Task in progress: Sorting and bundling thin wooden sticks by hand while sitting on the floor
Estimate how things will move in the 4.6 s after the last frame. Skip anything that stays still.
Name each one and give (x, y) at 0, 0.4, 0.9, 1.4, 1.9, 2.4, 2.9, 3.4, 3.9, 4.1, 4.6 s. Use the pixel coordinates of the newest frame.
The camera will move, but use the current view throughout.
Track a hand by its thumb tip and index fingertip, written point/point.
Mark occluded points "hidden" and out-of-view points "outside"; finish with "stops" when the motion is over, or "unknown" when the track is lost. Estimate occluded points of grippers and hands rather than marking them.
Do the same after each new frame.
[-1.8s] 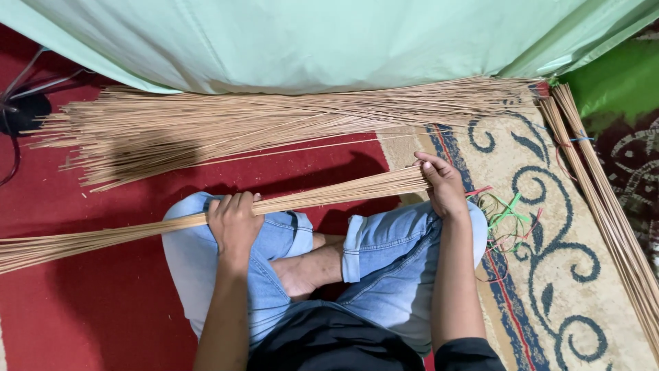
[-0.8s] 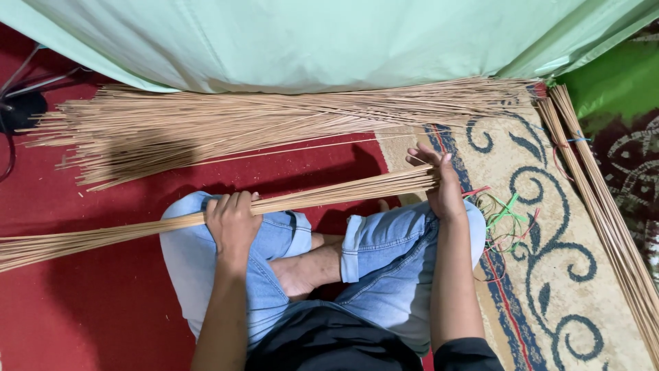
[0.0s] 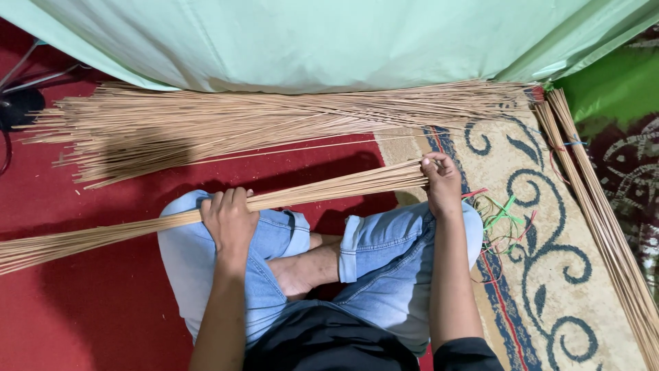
small bundle of thin wooden sticks: (181, 218) (181, 219) (181, 218) (181, 217) (181, 217) (182, 217) (182, 216) (184, 216) (193, 198) (210, 189) (222, 186)
left hand: (249, 188)/(244, 205) (246, 187)/(241, 204) (256, 186)/(240, 202) (257, 187)/(240, 202) (257, 187)/(243, 202) (260, 189)/(244, 204) (261, 191)/(245, 202) (260, 192)/(245, 204) (267, 179)/(256, 188) (274, 176)/(268, 179) (284, 191)/(281, 182)
right hand: (429, 160)/(431, 155) (425, 159)/(426, 155) (422, 162)/(424, 167) (414, 168)/(415, 164) (431, 158)/(427, 160) (410, 166)/(424, 159) (411, 166)/(419, 162) (427, 162)/(425, 162) (406, 148)/(407, 141) (338, 187)/(341, 153) (352, 190)/(355, 178)

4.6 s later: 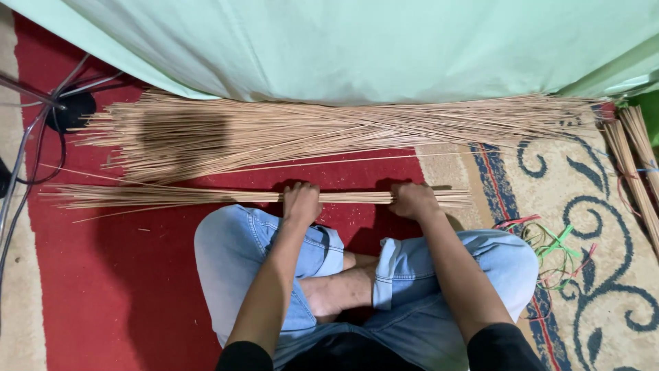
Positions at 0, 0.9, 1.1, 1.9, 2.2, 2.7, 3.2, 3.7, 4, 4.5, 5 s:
single thin wooden stick: (319, 163) (309, 175) (289, 178) (325, 249) (379, 216) (383, 235) (373, 231) (451, 230) (514, 229) (536, 227) (437, 203)
left hand: (318, 204)/(316, 195) (303, 178)/(306, 174) (323, 188)/(328, 178) (267, 242)/(260, 233) (260, 240)/(236, 222) (254, 227)/(229, 209) (232, 227)/(217, 220) (234, 223)/(219, 228) (245, 225)/(228, 229) (285, 215)/(283, 213) (322, 225)/(318, 215)
right hand: (390, 208)/(393, 195) (388, 192)/(396, 167) (401, 185)/(405, 176) (449, 212)/(445, 207) (441, 208)/(440, 203) (440, 219)/(441, 210) (497, 209)/(537, 194) (500, 201)/(544, 198) (501, 202)/(477, 193) (471, 206)/(454, 212) (399, 206)/(387, 204)

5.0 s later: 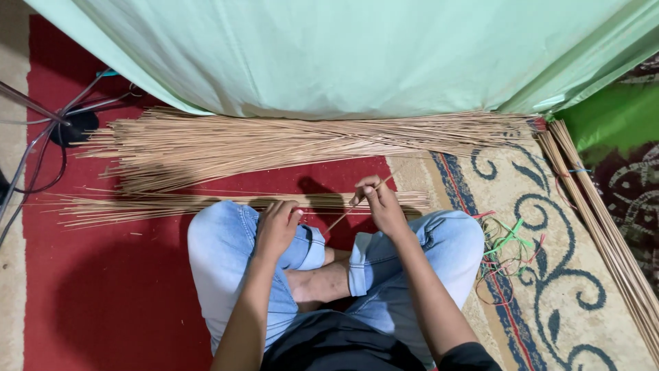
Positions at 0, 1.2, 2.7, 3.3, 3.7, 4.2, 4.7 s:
single thin wooden stick: (391, 176) (269, 258) (454, 274) (332, 271) (270, 275) (250, 284) (344, 282)
left hand: (301, 212)/(298, 204) (288, 262)/(273, 266) (180, 277)/(165, 269) (274, 279)/(275, 285) (252, 278)/(240, 284) (309, 285)/(295, 289) (319, 294)/(304, 296)
right hand: (364, 186)/(355, 186) (395, 254)/(395, 253) (397, 268)/(398, 265) (365, 274)/(368, 269) (392, 269)/(390, 268) (369, 279)/(366, 278) (373, 283)/(370, 281)

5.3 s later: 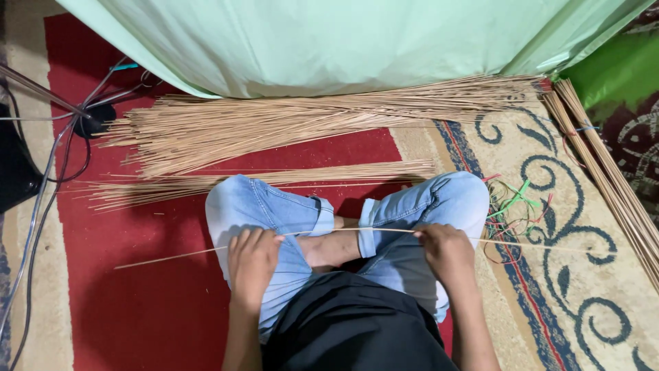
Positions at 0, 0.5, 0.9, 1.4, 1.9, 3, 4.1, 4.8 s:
single thin wooden stick: (355, 229) (295, 230) (280, 233) (319, 232) (291, 231) (270, 241) (265, 214) (258, 163)
left hand: (284, 236)/(272, 243) (283, 233)/(270, 237) (292, 233)/(280, 237) (306, 237)/(303, 237) (286, 232)/(282, 234) (314, 241)/(299, 246) (271, 214)/(260, 224) (292, 164)/(285, 165)
right hand: (417, 235)/(416, 233) (406, 233)/(406, 231) (412, 229)/(408, 224) (389, 228)/(379, 225) (397, 223)/(396, 222) (376, 238)/(376, 235) (392, 199)/(391, 197) (375, 155)/(376, 153)

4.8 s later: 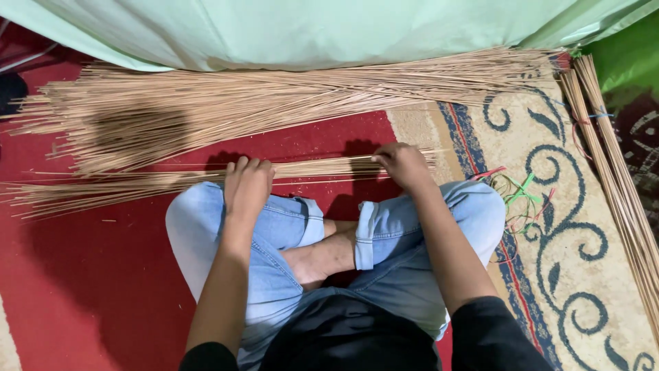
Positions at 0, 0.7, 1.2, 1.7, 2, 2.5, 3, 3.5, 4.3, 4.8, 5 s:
single thin wooden stick: hidden hidden hidden hidden (264, 144) (246, 140) (435, 131) (468, 135) (470, 101) (481, 115) (466, 110)
left hand: (274, 171)/(265, 172) (286, 179)/(287, 154) (286, 175)/(291, 168) (277, 154)/(263, 131) (275, 157)/(266, 140) (268, 145)/(266, 141) (235, 162)/(224, 162) (255, 171)/(252, 170) (260, 180)/(264, 187) (266, 178)/(272, 185) (300, 187)/(296, 182)
right hand: (375, 158)/(375, 155) (365, 179)/(370, 147) (377, 172)/(377, 153) (370, 175)/(369, 155) (366, 166)/(366, 150) (378, 135)/(389, 103) (401, 135)/(405, 135) (405, 143)/(404, 140) (408, 141)/(442, 113) (393, 139)/(378, 127) (340, 166)/(330, 166)

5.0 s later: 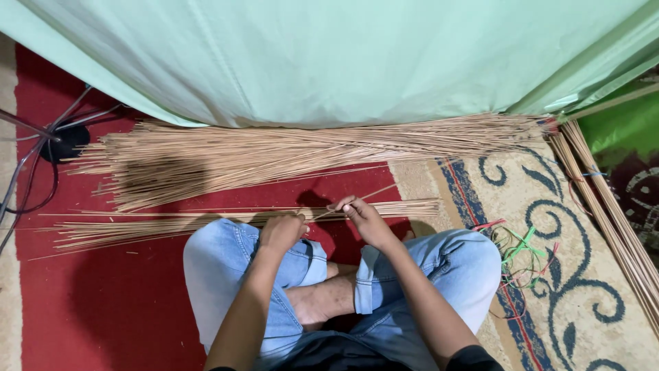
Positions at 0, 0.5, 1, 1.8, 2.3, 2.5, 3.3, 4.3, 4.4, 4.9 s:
single thin wooden stick: (453, 162) (249, 122) (255, 212) (300, 194) (303, 212) (292, 211) (282, 215) (297, 198) (292, 208) (252, 199)
left hand: (305, 228)/(302, 223) (287, 205)/(281, 195) (272, 217)/(260, 213) (271, 207)/(261, 215) (288, 217)/(277, 220) (294, 216)/(282, 218) (294, 219)/(284, 222) (274, 210)/(269, 212) (280, 215)/(276, 216) (255, 202)/(248, 207)
right hand: (340, 207)/(332, 207) (372, 197)/(366, 188) (387, 205)/(389, 204) (398, 200)/(393, 194) (375, 214)/(373, 211) (378, 213)/(374, 209) (375, 214)/(369, 210) (390, 201)/(388, 197) (376, 215)/(375, 209) (379, 198)/(379, 196)

